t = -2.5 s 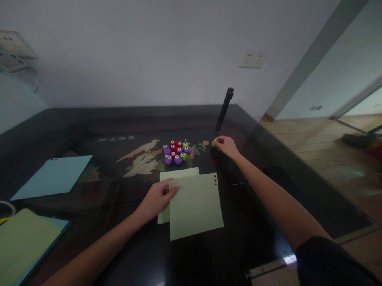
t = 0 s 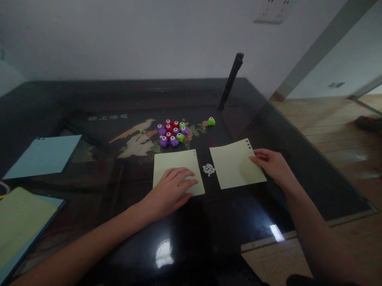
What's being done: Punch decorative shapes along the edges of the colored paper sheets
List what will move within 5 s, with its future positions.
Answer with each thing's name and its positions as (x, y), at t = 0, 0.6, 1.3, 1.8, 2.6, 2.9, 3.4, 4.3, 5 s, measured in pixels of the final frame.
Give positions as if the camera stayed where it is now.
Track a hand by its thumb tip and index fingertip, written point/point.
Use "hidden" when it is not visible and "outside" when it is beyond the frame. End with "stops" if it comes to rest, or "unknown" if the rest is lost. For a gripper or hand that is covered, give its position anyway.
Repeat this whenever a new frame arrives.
pale green paper sheet: (236, 163) (234, 163) (235, 162) (231, 165) (227, 167) (226, 164) stops
left hand: (190, 191)/(197, 183) (193, 190)/(196, 187) (207, 182)/(213, 172) (205, 184)/(211, 177) (185, 200)/(193, 190) (181, 198)/(192, 188) (183, 197)/(193, 192) (182, 197)/(193, 191) (141, 149)/(144, 148)
right hand: (250, 158)/(249, 154) (248, 158)/(247, 154) (248, 158)/(247, 154) (244, 158)/(242, 152) (231, 167)/(228, 156) (229, 166)/(228, 156) (226, 171)/(224, 160) (247, 155)/(244, 150) (201, 160)/(199, 158)

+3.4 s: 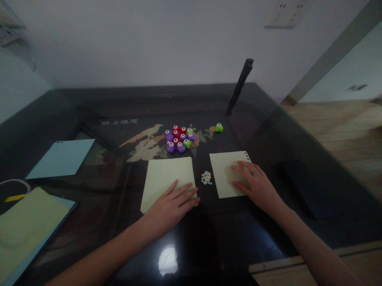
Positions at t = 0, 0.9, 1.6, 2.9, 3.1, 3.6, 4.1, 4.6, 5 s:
pale green paper sheet: (169, 182) (169, 182) (169, 182) (170, 181) (169, 179) (172, 175) (175, 176) stops
left hand: (189, 206)/(199, 201) (188, 207)/(199, 200) (149, 155)/(152, 154) (153, 162)/(152, 160) (151, 160)/(148, 157) (154, 166)/(155, 168) (158, 171)/(155, 178) (159, 174)/(155, 182) (160, 175)/(155, 184)
right hand: (234, 180)/(231, 168) (257, 165)/(253, 159) (208, 169)/(205, 166) (186, 154)/(188, 155) (188, 150)/(190, 157) (192, 165)/(195, 164) (193, 165)/(196, 164) (196, 159)/(197, 160) (191, 145)/(187, 140)

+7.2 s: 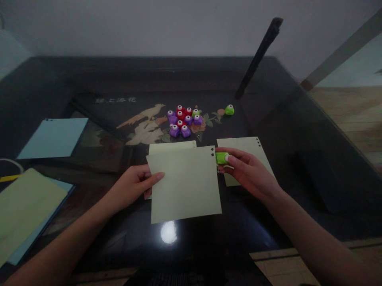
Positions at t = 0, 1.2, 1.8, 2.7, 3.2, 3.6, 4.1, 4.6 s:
green craft punch: (223, 158) (215, 165) (217, 167) (217, 166) (217, 166) (218, 166) (218, 166) (218, 163)
left hand: (164, 175)/(154, 188) (166, 179)/(158, 190) (166, 179)/(155, 193) (166, 179)/(155, 193) (167, 179)/(155, 194) stops
right hand: (225, 157)/(217, 150) (215, 168)/(212, 160) (213, 171)/(214, 161) (213, 172)/(214, 162) (213, 171)/(214, 161) (212, 171)/(215, 163) (213, 171)/(215, 163) (213, 168)/(215, 161)

